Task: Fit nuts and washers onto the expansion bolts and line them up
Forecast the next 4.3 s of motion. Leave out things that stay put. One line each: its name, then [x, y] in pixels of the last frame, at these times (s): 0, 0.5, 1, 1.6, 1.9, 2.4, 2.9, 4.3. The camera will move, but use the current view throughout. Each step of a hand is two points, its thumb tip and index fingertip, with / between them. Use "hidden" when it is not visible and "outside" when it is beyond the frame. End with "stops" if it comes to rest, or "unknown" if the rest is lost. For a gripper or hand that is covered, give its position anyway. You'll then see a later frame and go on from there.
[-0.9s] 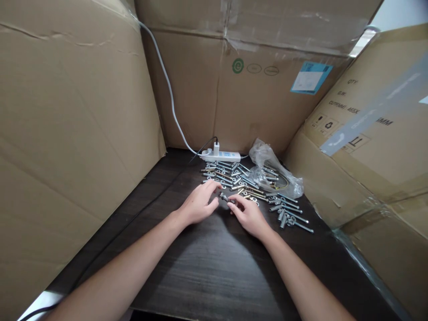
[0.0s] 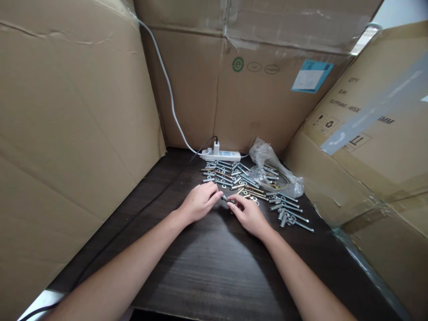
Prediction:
silver hex nut: [222, 196] [222, 197] [222, 196] [227, 203] stops
left hand: [222, 192]/[215, 200] [218, 198]/[223, 194] [224, 201]/[226, 199] [229, 204]/[228, 202] [228, 205]/[228, 206] [228, 204]/[228, 206] stops

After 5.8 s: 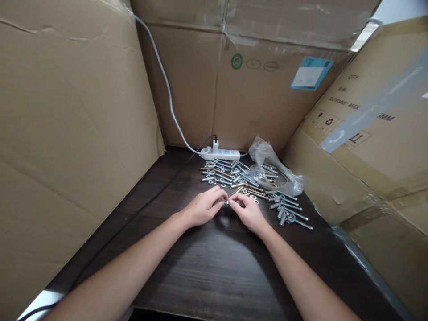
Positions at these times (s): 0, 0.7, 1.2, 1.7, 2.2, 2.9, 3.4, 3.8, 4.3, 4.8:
right hand: [230, 201]/[228, 205] [231, 199]/[230, 207] [232, 197]/[228, 204] [233, 196]/[229, 201] stops

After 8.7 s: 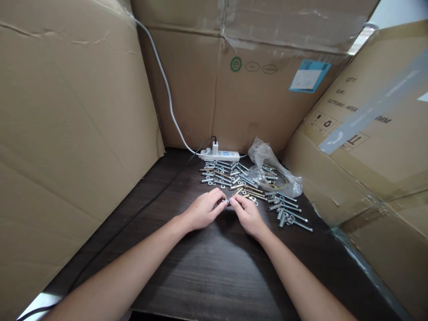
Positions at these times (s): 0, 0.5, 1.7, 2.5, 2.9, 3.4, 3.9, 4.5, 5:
metal expansion bolt with sleeve: [229, 202] [228, 198] [296, 185] [308, 230] [309, 229] [302, 224] [300, 225] [305, 223] [306, 224]
left hand: [226, 203]/[227, 205] [222, 201]/[225, 196] [217, 199]/[221, 203] [217, 199]/[220, 204] [217, 199]/[220, 203] [217, 200]/[220, 204] [230, 209]/[234, 212] [280, 229]/[281, 224] [279, 227]/[282, 220]
right hand: [230, 200]/[229, 209] [233, 201]/[230, 199] [289, 183]/[284, 180] [300, 228]/[295, 223] [303, 227]/[300, 223] [290, 225]/[289, 220] [290, 225]/[289, 222] [298, 223]/[293, 219] [297, 223]/[293, 222]

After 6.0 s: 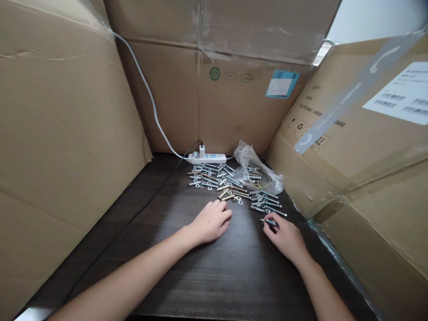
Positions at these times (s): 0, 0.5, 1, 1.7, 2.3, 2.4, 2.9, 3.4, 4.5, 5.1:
metal expansion bolt with sleeve: [270, 222] [227, 211] [229, 210] [227, 211] [225, 212] [230, 205] [227, 210] [229, 212] [275, 222] [226, 204]
left hand: [230, 223]/[228, 222] [212, 216]/[214, 214] [212, 212]/[214, 209] [222, 222]/[223, 221] [219, 215]/[222, 210] [218, 215]/[222, 207] [217, 221]/[220, 216] [216, 218]/[216, 215] [215, 220]/[217, 221] [216, 212]/[216, 208]
right hand: [265, 225]/[264, 223] [226, 216]/[226, 215] [228, 214]/[225, 212] [220, 217]/[217, 214] [227, 211]/[221, 210] [231, 207]/[226, 207] [229, 210]/[224, 213] [224, 214]/[221, 215] [272, 223]/[272, 221] [216, 205]/[216, 210]

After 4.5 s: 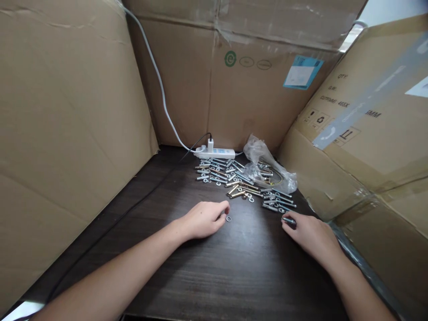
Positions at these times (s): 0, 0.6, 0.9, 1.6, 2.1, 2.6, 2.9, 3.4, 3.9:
metal expansion bolt with sleeve: [289, 221] [238, 199] [238, 204] [233, 208] [232, 210] [240, 200] [238, 202] [233, 205] [233, 205]
thin metal washer: [229, 218] [229, 218] [229, 218] [229, 218] [229, 218] [229, 218] [229, 218] [230, 205] [231, 205]
left hand: [225, 216]/[227, 217] [226, 208]/[226, 203] [223, 205]/[222, 204] [226, 203]/[227, 208] [228, 205]/[229, 208] [227, 216]/[230, 213] [230, 221]/[228, 219] [230, 206]/[228, 208] [230, 206]/[228, 208]
right hand: [285, 222]/[285, 221] [227, 199]/[226, 205] [227, 201]/[223, 204] [226, 211]/[225, 216] [225, 214]/[223, 211] [241, 203]/[236, 208] [238, 206]/[233, 210] [235, 209]/[232, 215] [233, 209]/[230, 215]

